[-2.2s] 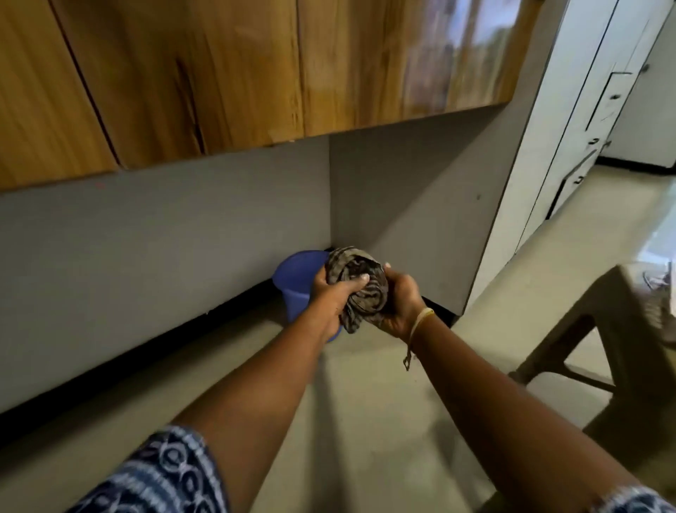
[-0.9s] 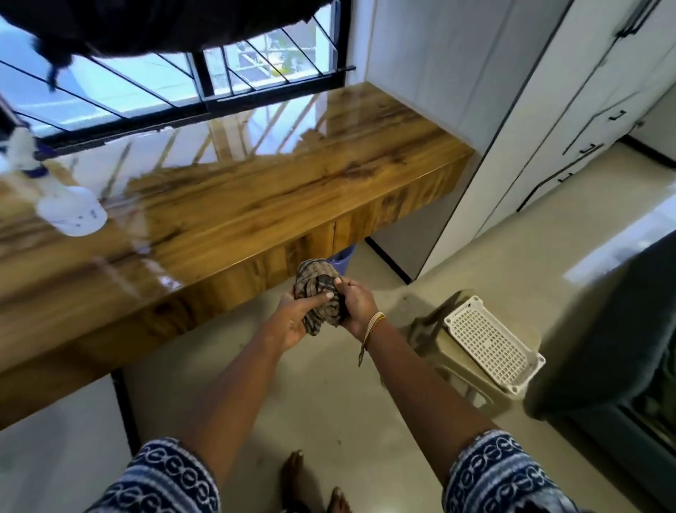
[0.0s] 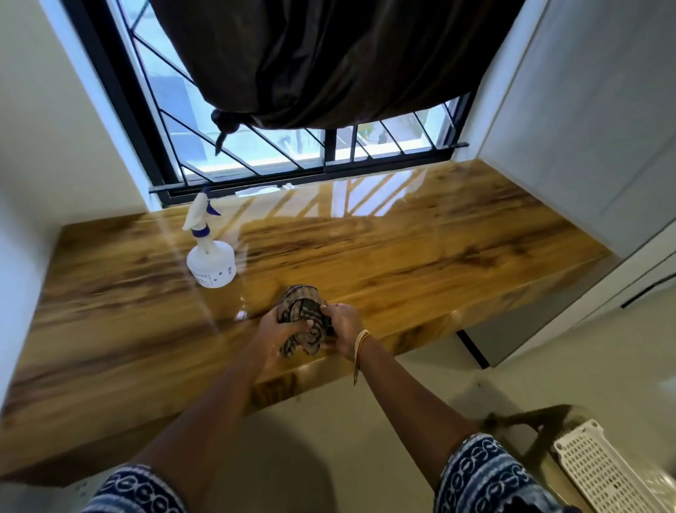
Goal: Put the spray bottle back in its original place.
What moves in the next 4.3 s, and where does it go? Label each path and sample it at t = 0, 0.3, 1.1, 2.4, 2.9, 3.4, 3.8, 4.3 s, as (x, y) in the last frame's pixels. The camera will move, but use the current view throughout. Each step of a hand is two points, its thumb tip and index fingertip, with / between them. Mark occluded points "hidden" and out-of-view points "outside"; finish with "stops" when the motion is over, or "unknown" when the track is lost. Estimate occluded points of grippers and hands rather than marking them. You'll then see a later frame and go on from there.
brown checkered cloth: (302, 317) (299, 314) (284, 314) stops
white spray bottle with blue trigger: (208, 252) (208, 252) (208, 254) (384, 281) (492, 372) (626, 480) outside (634, 452)
left hand: (316, 324)/(300, 311) (305, 308)/(277, 308) (199, 276)/(182, 274) (370, 284)/(366, 292) (471, 367)/(466, 373) (600, 469)/(578, 464) (675, 495)/(648, 479) (631, 492)/(596, 457)
right hand: (321, 310)/(320, 317) (307, 302)/(314, 310) (192, 248)/(210, 236) (390, 267)/(390, 256) (498, 353)/(498, 345) (638, 457)/(638, 440) outside (626, 453)/(622, 438)

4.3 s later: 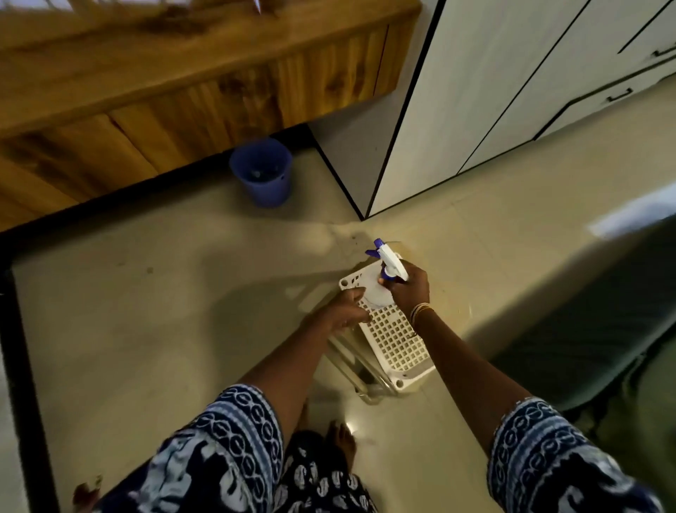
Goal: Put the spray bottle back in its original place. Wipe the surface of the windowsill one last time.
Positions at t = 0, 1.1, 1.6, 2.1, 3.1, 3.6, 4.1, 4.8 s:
left hand: (369, 320)/(360, 290) (308, 338)/(301, 309) (49, 357)/(68, 330) outside outside outside outside outside
right hand: (381, 283)/(387, 268) (334, 330)/(353, 313) (115, 314)/(115, 302) outside outside outside outside outside

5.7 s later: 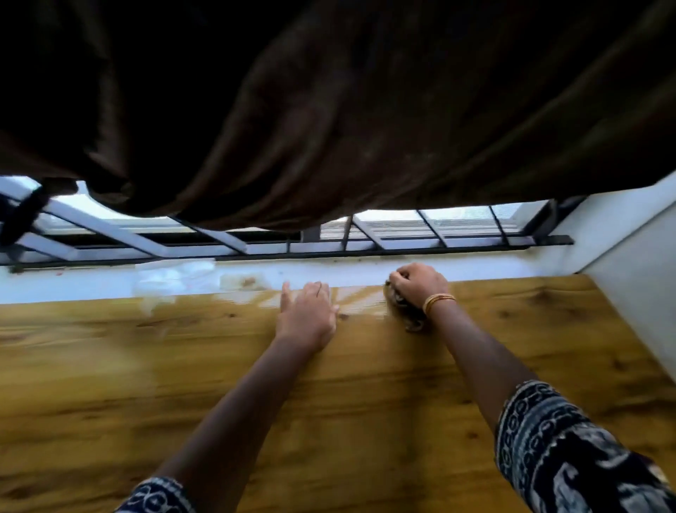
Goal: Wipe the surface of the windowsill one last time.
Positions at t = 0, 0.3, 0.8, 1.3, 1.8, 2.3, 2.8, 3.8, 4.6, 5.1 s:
brown checkered cloth: (405, 304) (472, 298) (564, 293) (510, 288) (507, 293) (214, 317) outside outside hidden hidden
left hand: (341, 300)/(330, 277) (446, 295)/(425, 272) (447, 300)/(429, 272) (438, 307)/(427, 273) (427, 307)/(412, 267) (124, 370)/(102, 322) outside outside unknown
right hand: (397, 274)/(399, 282) (452, 271)/(455, 285) (548, 265)/(553, 273) (500, 279)/(489, 270) (479, 296)/(484, 275) (204, 323)/(222, 291) outside outside unknown

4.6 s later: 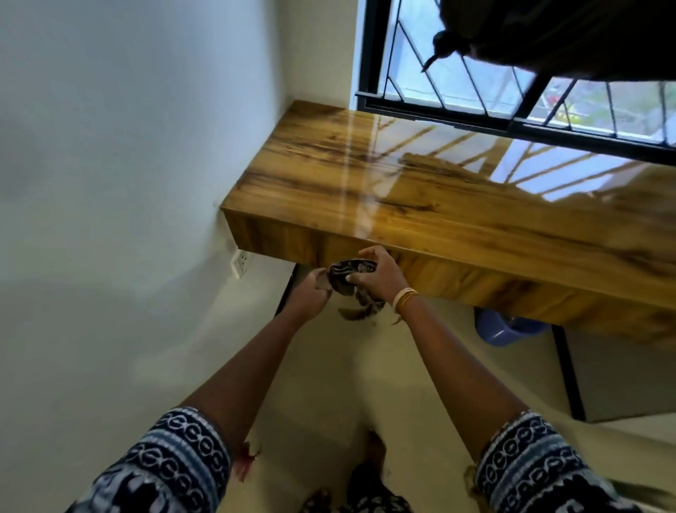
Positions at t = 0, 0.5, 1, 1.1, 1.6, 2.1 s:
brown checkered cloth: (354, 283) (415, 368) outside outside outside outside
left hand: (332, 288)/(329, 273) (420, 360)/(403, 334) outside outside outside outside
right hand: (348, 277)/(359, 255) (419, 374)/(415, 353) outside outside outside outside

